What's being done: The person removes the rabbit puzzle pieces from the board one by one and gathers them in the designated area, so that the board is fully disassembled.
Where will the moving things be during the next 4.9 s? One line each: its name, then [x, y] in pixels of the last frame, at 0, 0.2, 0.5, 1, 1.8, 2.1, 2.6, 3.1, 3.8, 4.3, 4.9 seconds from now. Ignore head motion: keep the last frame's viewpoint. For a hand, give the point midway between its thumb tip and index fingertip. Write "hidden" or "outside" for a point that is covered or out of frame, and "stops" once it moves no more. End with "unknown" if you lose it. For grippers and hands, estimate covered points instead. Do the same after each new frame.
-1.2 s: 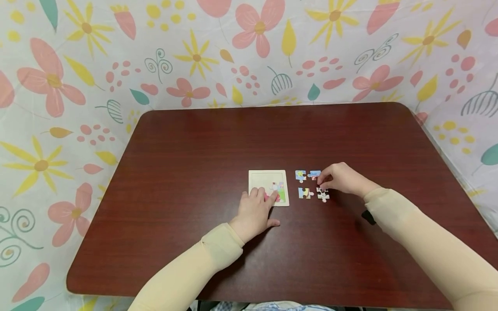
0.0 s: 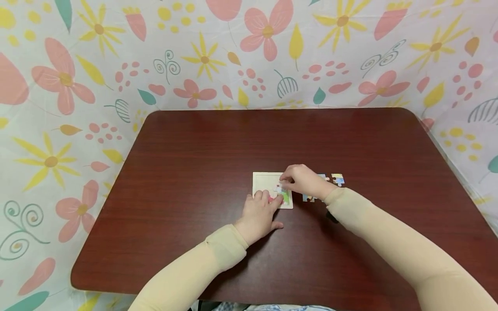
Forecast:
pale blue, white and green edge puzzle piece: [284, 188] [283, 189] [283, 190] [283, 189] [283, 189] [282, 190] [294, 191] [333, 193] [345, 199] stops
right hand: [289, 185] [286, 189] [286, 190] [288, 187] [289, 187] [289, 188] [302, 186] [341, 188] [351, 195] [349, 194] [349, 189]

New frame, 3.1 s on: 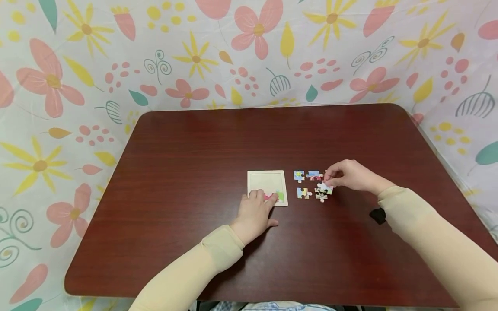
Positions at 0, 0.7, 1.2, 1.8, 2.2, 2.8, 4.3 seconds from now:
pale blue, white and green edge puzzle piece: [326, 189] [338, 195] stops
left hand: [286, 209] [286, 209] [286, 209] [285, 209] [280, 211] [274, 216] [277, 218]
right hand: [334, 184] [344, 191] [343, 190] [342, 185] [307, 182] [266, 192] [261, 192]

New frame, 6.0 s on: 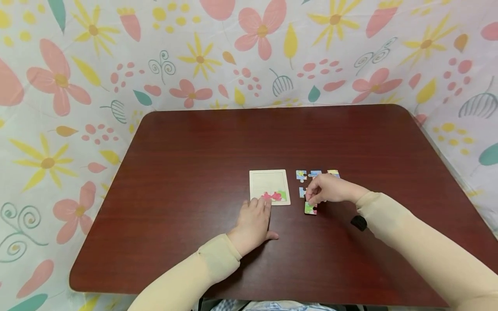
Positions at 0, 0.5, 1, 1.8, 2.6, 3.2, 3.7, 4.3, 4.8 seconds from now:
red-pink edge puzzle piece: [270, 197] [270, 197] [270, 197] [269, 197] [270, 196] [272, 196] [272, 196] [307, 203] [328, 213]
right hand: [317, 205] [316, 207] [315, 207] [276, 198] [274, 196] [275, 194] [278, 190] [312, 200] [332, 209]

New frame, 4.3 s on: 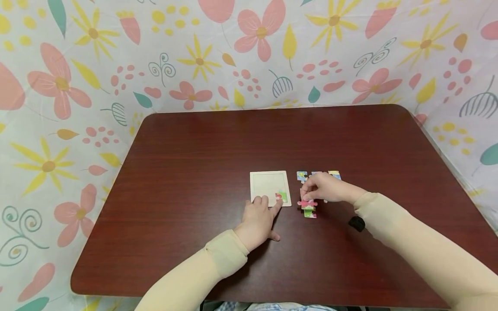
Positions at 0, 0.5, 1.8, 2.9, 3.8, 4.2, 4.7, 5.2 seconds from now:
red-pink edge puzzle piece: [307, 204] [328, 214] stops
green and pink corner puzzle piece: [282, 197] [282, 197] [282, 197] [284, 198] [284, 196] [324, 198] [350, 214] [350, 214]
right hand: [312, 201] [332, 210] [322, 200] [286, 197] [289, 191] [330, 193] [354, 209] [353, 211]

